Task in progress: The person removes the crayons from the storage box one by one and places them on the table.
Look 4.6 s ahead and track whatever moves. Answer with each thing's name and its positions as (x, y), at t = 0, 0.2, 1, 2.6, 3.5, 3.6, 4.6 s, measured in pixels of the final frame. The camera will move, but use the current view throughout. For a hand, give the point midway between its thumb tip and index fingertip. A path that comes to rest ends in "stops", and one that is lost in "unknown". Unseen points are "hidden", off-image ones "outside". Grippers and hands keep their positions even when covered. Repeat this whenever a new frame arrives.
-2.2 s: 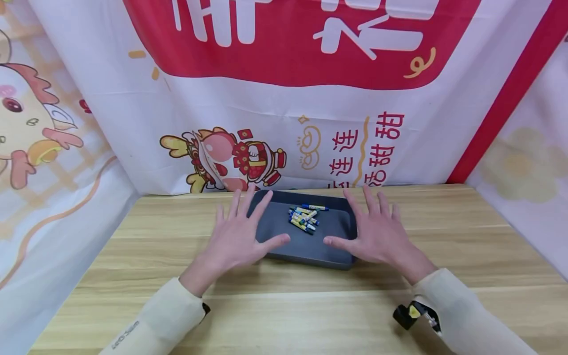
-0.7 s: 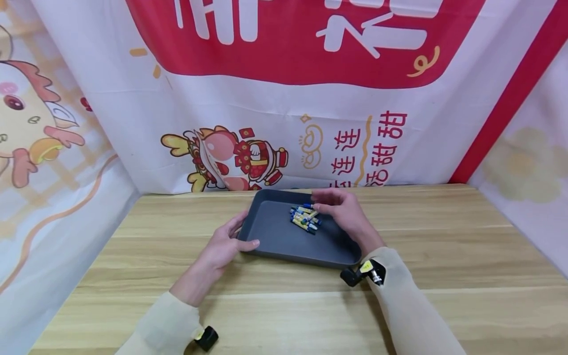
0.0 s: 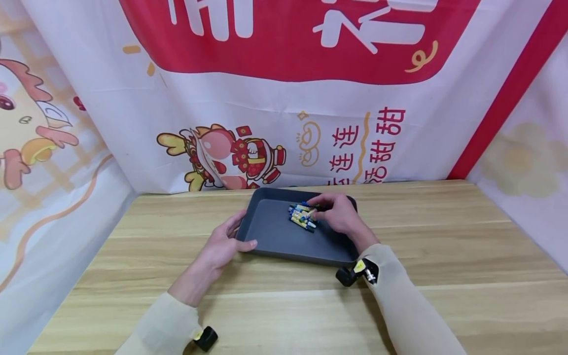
green crayon with yellow wrapper: (311, 212) (308, 214) (307, 215) (367, 192) (373, 206) (373, 207) hidden
right hand: (306, 208) (306, 212) (303, 214) (364, 194) (370, 207) (370, 207) (362, 189)

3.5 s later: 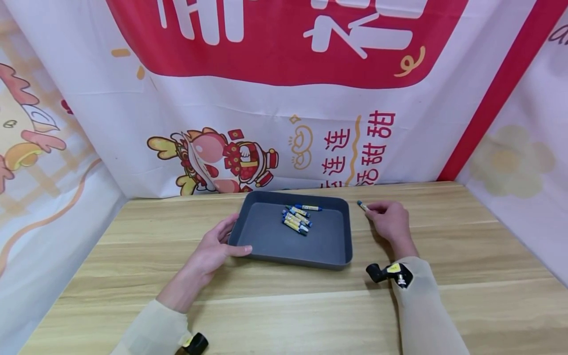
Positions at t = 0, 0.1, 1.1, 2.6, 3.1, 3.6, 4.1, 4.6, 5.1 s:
right hand: (362, 209) (362, 209) (354, 191) (304, 204) (304, 209) (303, 212) (303, 215) (302, 218) (302, 220)

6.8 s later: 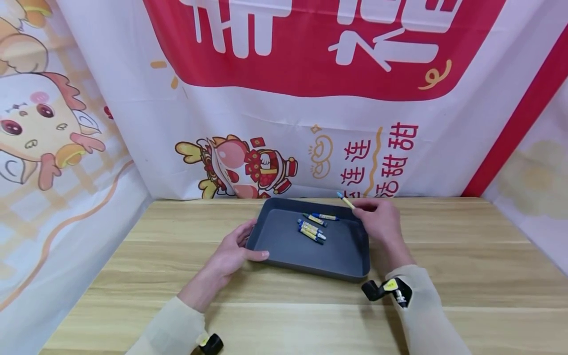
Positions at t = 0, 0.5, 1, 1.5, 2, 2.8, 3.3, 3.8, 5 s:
light blue crayon with yellow wrapper: (347, 202) (368, 202) (383, 203) (388, 211) (390, 215) (388, 220) stops
right hand: (349, 205) (368, 203) (383, 208) (388, 215) (391, 218) (390, 222) (389, 222) (389, 221) (382, 211)

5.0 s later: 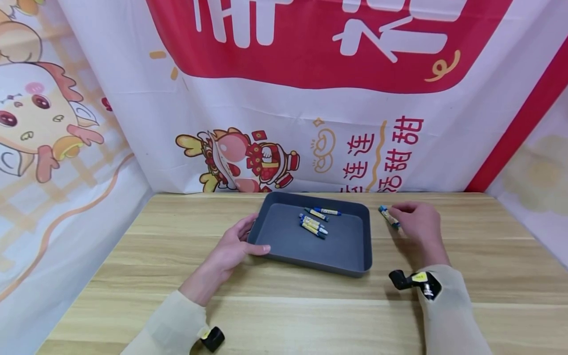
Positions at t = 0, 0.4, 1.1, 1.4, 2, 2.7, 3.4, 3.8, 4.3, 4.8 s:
right hand: (385, 207) (372, 199) (348, 195) (337, 198) (324, 206) (318, 219) stops

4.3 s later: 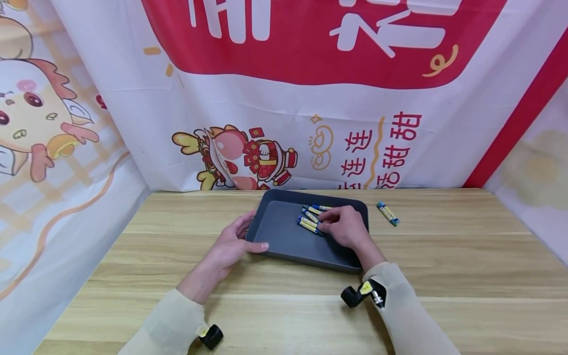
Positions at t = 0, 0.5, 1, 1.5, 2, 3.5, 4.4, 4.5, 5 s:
blue crayon with pale wrapper: (311, 217) (312, 217) (312, 215) (317, 206) (328, 197) (369, 191) (384, 195) (386, 197) (393, 206)
right hand: (315, 221) (315, 220) (317, 216) (324, 208) (335, 199) (371, 193) (388, 198) (390, 199) (397, 207)

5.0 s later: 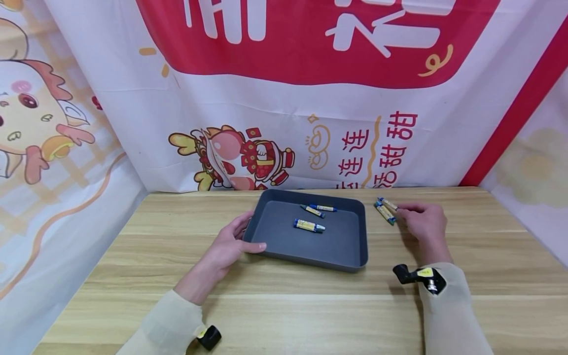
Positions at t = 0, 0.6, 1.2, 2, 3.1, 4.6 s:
right hand: (394, 206) (393, 211) (392, 211) (363, 190) (312, 211) (310, 225)

